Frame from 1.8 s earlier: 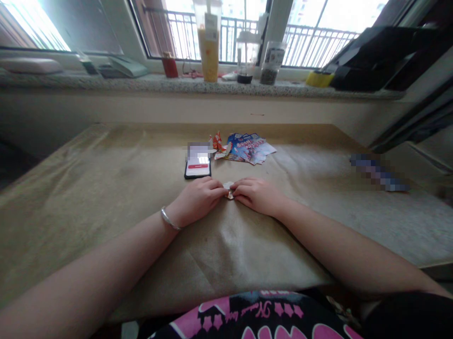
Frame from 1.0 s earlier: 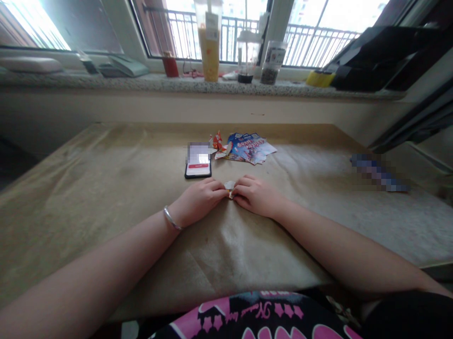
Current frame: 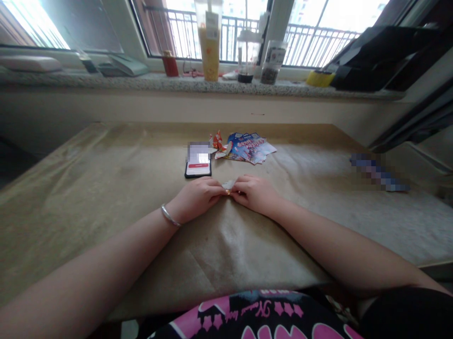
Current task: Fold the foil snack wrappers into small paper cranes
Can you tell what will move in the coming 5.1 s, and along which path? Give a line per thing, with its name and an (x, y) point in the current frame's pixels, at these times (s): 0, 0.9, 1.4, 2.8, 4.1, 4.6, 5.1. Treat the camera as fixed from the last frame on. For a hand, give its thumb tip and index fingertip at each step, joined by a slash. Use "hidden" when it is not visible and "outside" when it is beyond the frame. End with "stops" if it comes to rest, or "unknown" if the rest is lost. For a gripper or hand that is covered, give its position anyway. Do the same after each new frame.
right hand: (232, 195)/(233, 196) (235, 193)/(235, 192) (237, 193)/(233, 193) (235, 192)/(239, 194) (235, 192)/(240, 195) (237, 191)/(241, 194) (242, 191)/(241, 191)

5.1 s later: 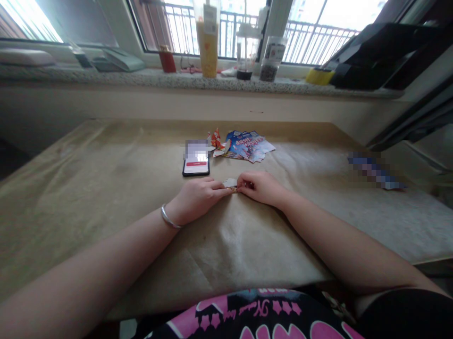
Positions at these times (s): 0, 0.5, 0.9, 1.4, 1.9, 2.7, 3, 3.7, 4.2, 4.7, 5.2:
left hand: (224, 195)/(232, 192) (226, 195)/(232, 193) (226, 194)/(231, 193) (226, 195)/(230, 193) (224, 196)/(232, 193) (224, 195)/(230, 194) (223, 196)/(230, 194) (221, 196)/(230, 194) (217, 198)/(223, 198) (219, 197)/(227, 193) (220, 198)/(222, 197)

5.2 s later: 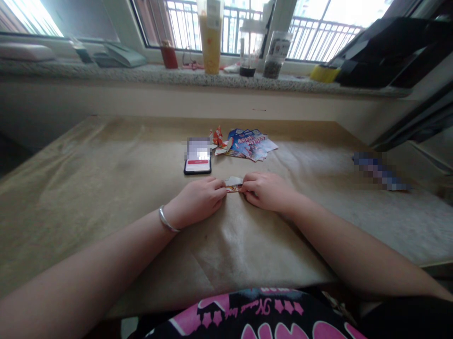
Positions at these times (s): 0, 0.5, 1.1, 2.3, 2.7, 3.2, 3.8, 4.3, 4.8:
folded orange and silver foil wrapper: (234, 185) (235, 185) (236, 185) (237, 191) (236, 191) (233, 192) (229, 193) (230, 189) (231, 188)
left hand: (222, 196)/(224, 196) (225, 196)/(227, 197) (224, 196)/(233, 191) (226, 196)/(234, 189) (226, 197)/(234, 189) (227, 197)/(232, 189) (229, 209)/(234, 188) (222, 192)/(232, 187) (224, 194)/(224, 193)
right hand: (247, 192)/(243, 194) (247, 193)/(243, 194) (250, 188)/(244, 191) (249, 188)/(238, 189) (244, 188)/(237, 190) (243, 194)/(238, 192) (239, 198)/(239, 192) (241, 192)/(236, 192) (237, 194)/(235, 191)

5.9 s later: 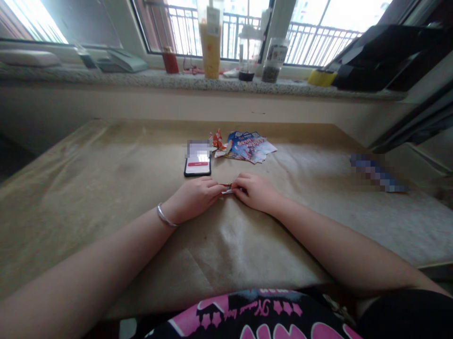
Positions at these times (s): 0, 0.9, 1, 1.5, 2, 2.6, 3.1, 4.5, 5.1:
right hand: (235, 190)/(233, 192) (235, 189)/(235, 189) (236, 190)/(235, 190) (236, 191)/(233, 191) (237, 191)/(234, 192) (238, 190)/(235, 192) (238, 190)/(235, 192) (240, 193)/(236, 194) (245, 192)/(239, 194)

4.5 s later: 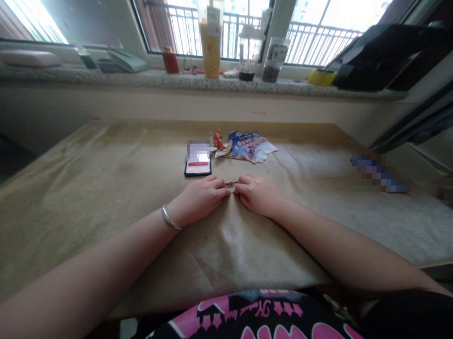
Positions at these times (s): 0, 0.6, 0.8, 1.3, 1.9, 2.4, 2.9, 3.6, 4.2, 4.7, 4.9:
right hand: (240, 193)/(237, 194) (245, 192)/(239, 194) (245, 192)/(240, 194) (247, 192)/(241, 194) (249, 192)/(243, 195) (247, 192)/(242, 192) (241, 193)/(240, 189) (236, 192)/(235, 192) (237, 185)/(234, 186) (236, 182)/(233, 183) (235, 181)/(233, 183)

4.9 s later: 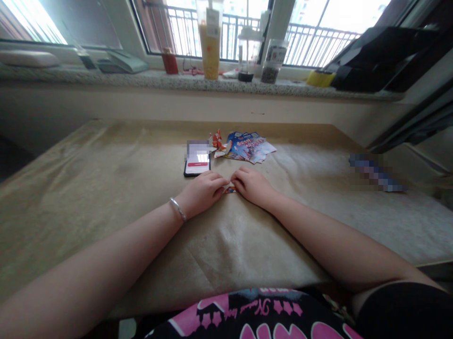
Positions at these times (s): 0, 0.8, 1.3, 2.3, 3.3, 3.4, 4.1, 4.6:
right hand: (234, 181)/(232, 183) (233, 187)/(233, 183) (235, 188)/(237, 189) (234, 190)/(232, 190) (233, 190)/(233, 187) (232, 191)/(233, 188) (236, 192)/(235, 192) (236, 192)/(237, 194)

